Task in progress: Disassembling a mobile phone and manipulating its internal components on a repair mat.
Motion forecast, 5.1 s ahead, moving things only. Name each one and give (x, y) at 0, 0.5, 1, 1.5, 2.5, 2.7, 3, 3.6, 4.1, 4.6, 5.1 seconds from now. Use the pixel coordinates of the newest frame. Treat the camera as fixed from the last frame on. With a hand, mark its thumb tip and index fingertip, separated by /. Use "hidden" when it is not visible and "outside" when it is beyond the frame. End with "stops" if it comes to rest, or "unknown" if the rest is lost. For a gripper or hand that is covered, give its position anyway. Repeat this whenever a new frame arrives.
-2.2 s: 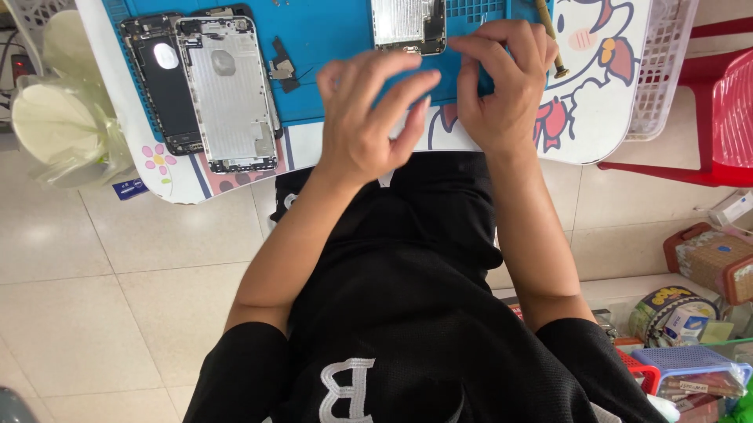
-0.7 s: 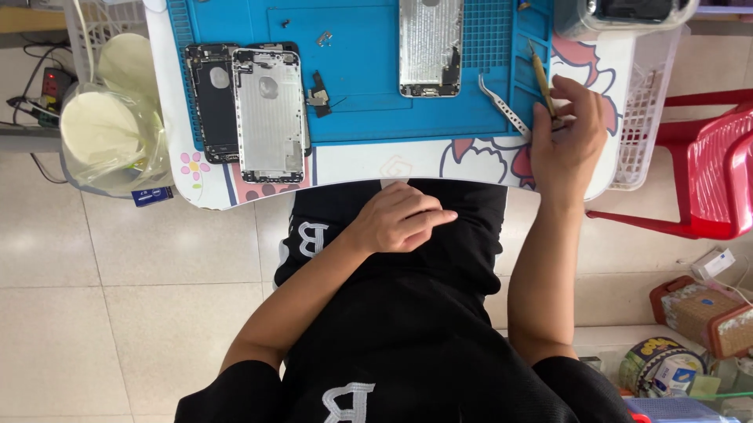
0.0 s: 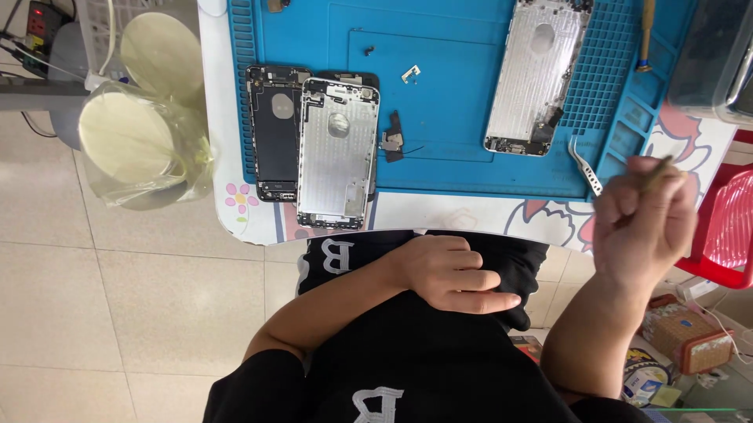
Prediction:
gold precision screwdriver: (654, 176) (454, 74) (441, 65) (549, 172) (548, 207) (565, 201) (589, 204) (598, 198) (588, 200) stops
left hand: (493, 292)/(516, 299) (501, 278)/(475, 263) (502, 275)/(477, 261) (482, 225)/(479, 213) (508, 201)/(505, 190) (506, 203)/(507, 191) (505, 191)/(509, 188) (516, 194)/(517, 175) (513, 193)/(513, 173) (514, 194)/(514, 174) (517, 201)/(514, 177)
right hand: (681, 181)/(632, 184) (466, 78)/(467, 69) (440, 67)/(444, 59) (577, 176)/(558, 173) (562, 203)/(548, 204) (588, 198)/(569, 196) (589, 209)/(588, 202) (620, 209)/(587, 195) (601, 209)/(570, 199) (596, 206)/(567, 196) (599, 203)/(569, 193)

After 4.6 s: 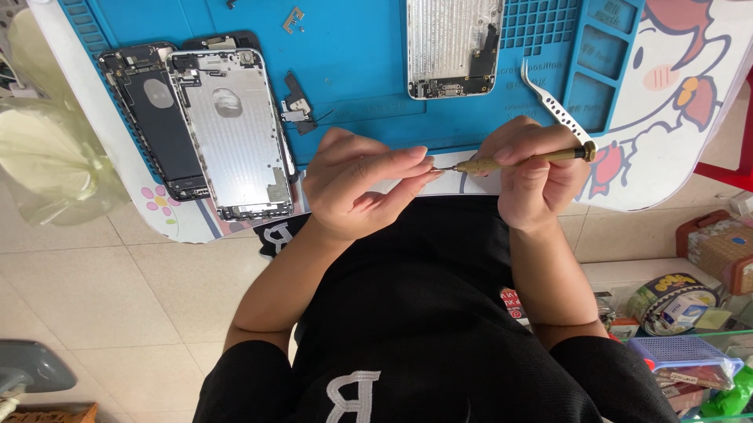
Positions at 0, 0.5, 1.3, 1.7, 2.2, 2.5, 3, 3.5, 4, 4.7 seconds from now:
gold precision screwdriver: (521, 160) (522, 157) (558, 71) (518, 60) (520, 58) (517, 63) (491, 92) (464, 97) hidden hidden
left hand: (434, 167)/(418, 148) (441, 175)/(420, 151) (423, 144)/(420, 98) (434, 146)/(421, 89) (435, 148)/(419, 88) (435, 148)/(419, 89) (436, 152)/(420, 90) (430, 156)/(412, 101) (424, 152)/(411, 100) (423, 154)/(410, 106)
right hand: (535, 170)/(511, 156) (538, 165)/(512, 152) (526, 67)/(534, 65) (482, 55)/(482, 56) (480, 51)/(487, 58) (473, 56)/(483, 55) (442, 83)/(456, 70) (429, 104)/(476, 97) (444, 98)/(471, 110) (414, 111)/(464, 103)

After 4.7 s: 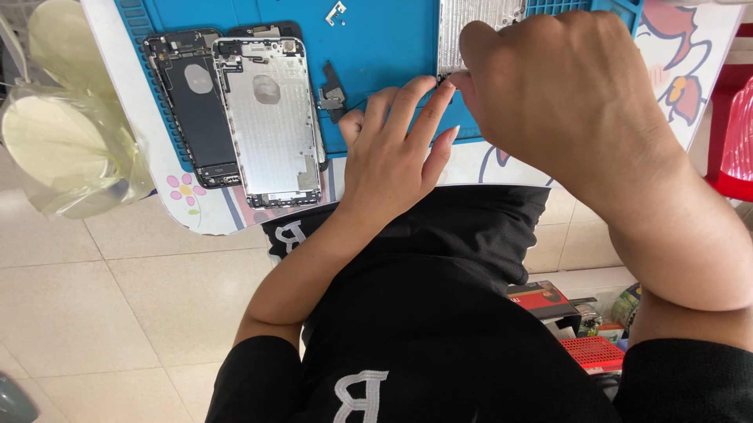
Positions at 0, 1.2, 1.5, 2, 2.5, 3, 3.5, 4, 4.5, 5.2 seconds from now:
gold precision screwdriver: hidden outside outside outside (541, 117) (533, 126) (526, 124) stops
left hand: (454, 133)/(446, 84) (452, 145)/(447, 97) (449, 142)/(442, 102) (448, 144)/(446, 110) (456, 140)/(448, 106) (458, 134)/(449, 104) (457, 133)/(449, 110) (456, 133)/(446, 115) (454, 132)/(444, 124) (455, 131)/(448, 123)
right hand: (460, 80)/(511, 69) (345, 1)/outside outside outside (527, 117)/(529, 105) (537, 108)/(530, 119) (532, 105)/(526, 120) stops

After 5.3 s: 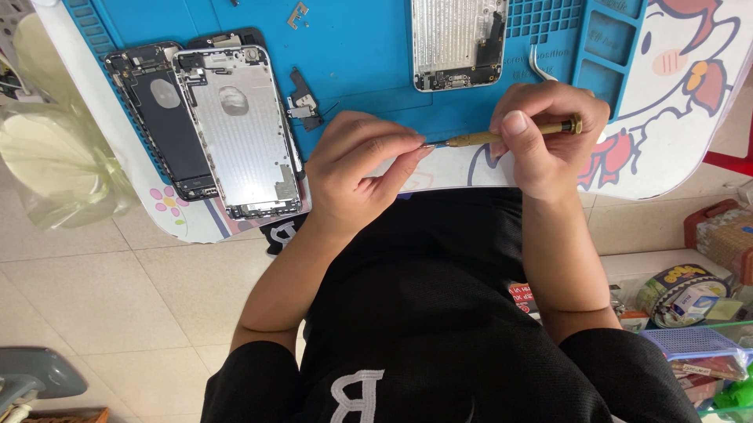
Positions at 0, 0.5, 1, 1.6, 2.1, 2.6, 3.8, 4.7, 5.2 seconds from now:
gold precision screwdriver: (508, 134) (507, 133) (540, 76) (507, 78) (503, 79) (487, 84) (452, 86) (458, 94) (558, 128)
left hand: (428, 144)/(416, 138) (428, 145)/(416, 135) (415, 137)/(419, 114) (421, 134)/(424, 106) (413, 136)/(425, 107) (414, 137)/(427, 109) (412, 146)/(419, 124) (412, 147)/(420, 124) (416, 141)/(424, 121)
right hand: (510, 114)/(510, 127) (510, 110)/(509, 133) (527, 75)/(527, 75) (478, 71)/(489, 66) (474, 72)/(485, 67) (439, 78)/(465, 69) (419, 96)/(477, 76) (414, 95)/(453, 97) (569, 121)/(554, 124)

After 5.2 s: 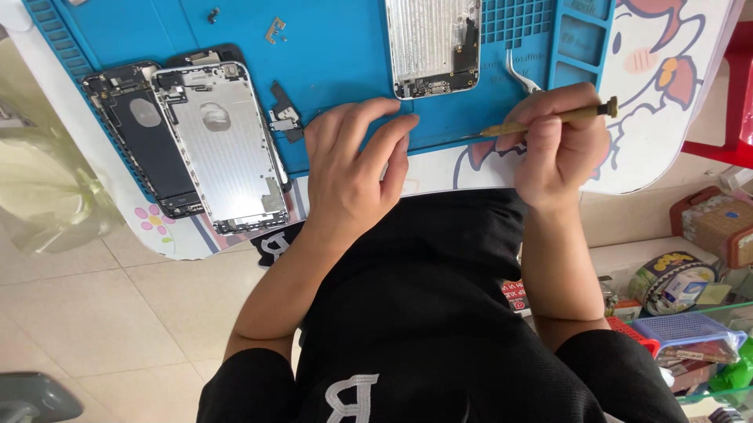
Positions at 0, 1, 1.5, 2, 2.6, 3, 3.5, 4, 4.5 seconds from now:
gold precision screwdriver: (544, 120) (511, 148) (508, 150) (508, 150) (505, 151) (503, 152) (504, 151) (504, 150) (510, 143)
left hand: (404, 140)/(410, 120) (436, 171)/(431, 148) (430, 168)/(422, 156) (430, 168)/(420, 160) (430, 169)/(420, 160) (430, 171)/(418, 163) (430, 166)/(416, 160) (431, 169)/(417, 161) (435, 175)/(420, 149)
right hand: (553, 112)/(540, 117) (509, 155)/(490, 147) (506, 159)/(484, 149) (505, 160)/(483, 148) (502, 163)/(481, 148) (499, 160)/(481, 148) (500, 161)/(481, 149) (499, 159)/(479, 146) (506, 153)/(485, 141)

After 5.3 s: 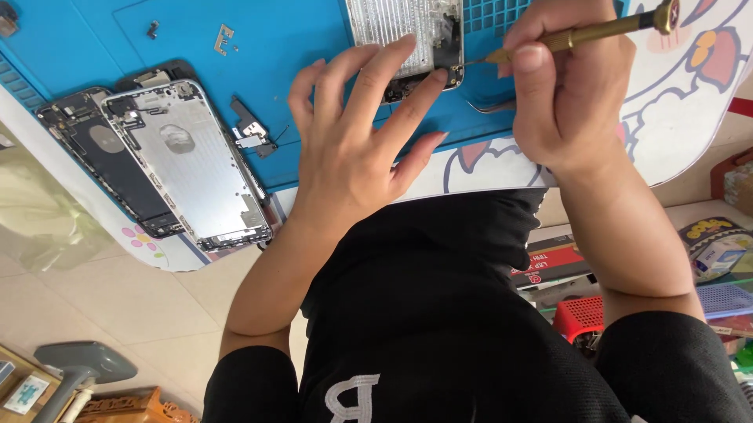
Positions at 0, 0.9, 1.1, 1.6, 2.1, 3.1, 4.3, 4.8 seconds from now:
gold precision screwdriver: (567, 40) (560, 51) (545, 63) (553, 59) (538, 79) (492, 70) hidden hidden
left hand: (441, 140)/(441, 78) (440, 136)/(448, 86) (438, 132)/(449, 87) (407, 130)/(440, 86) (402, 118)/(436, 86) (404, 127)/(439, 95) (402, 128)/(435, 102) (399, 127)/(433, 101)
right hand: (527, 42)/(530, 43) (527, 56)/(519, 55) (509, 64)/(509, 62) (515, 65)/(513, 59) (488, 80)/(502, 76) (485, 109)/(507, 73) unknown

